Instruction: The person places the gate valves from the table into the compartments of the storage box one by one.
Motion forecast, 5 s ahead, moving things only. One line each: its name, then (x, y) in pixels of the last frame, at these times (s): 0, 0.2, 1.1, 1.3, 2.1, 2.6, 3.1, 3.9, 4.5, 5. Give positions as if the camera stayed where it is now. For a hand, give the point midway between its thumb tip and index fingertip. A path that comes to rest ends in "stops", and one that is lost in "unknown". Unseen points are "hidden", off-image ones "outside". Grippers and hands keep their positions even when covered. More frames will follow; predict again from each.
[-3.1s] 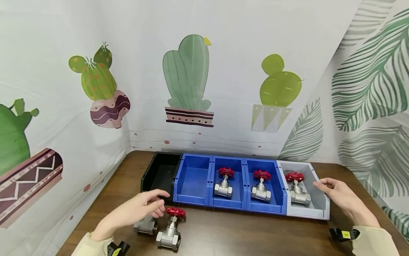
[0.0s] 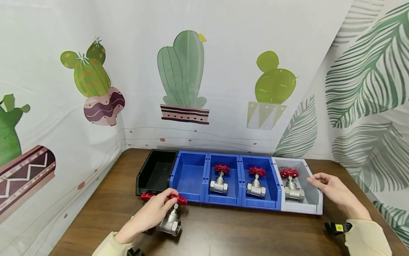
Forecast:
steel gate valve with red handwheel: (172, 218) (174, 213) (183, 194) (183, 190) (190, 179) stops
left hand: (180, 199) (181, 195) (188, 177) (189, 174) (194, 164) (196, 164) (196, 165) (196, 164) (200, 174) (187, 190)

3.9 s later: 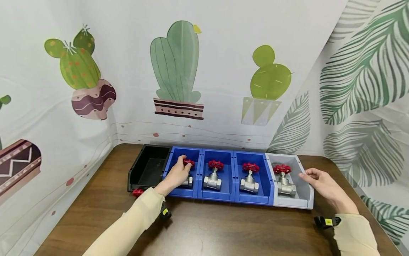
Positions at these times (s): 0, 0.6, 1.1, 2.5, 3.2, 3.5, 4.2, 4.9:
steel gate valve with red handwheel: (135, 209) (135, 209) (135, 209) (135, 209) (136, 212) (136, 212) (137, 205) (142, 182)
left hand: (190, 160) (194, 170) (181, 186) (145, 193) (148, 194) (147, 194) (148, 188) (151, 167)

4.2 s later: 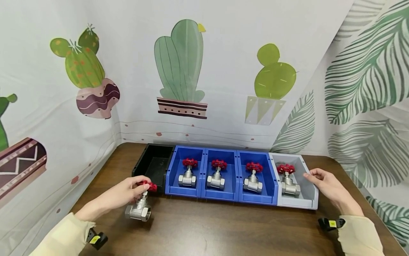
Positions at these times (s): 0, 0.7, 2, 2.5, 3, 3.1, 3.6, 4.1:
steel gate valve with red handwheel: (141, 204) (146, 181) (154, 169) (156, 171) (156, 171) (156, 171) (156, 172) hidden
left hand: (152, 187) (155, 166) (160, 157) (162, 159) stops

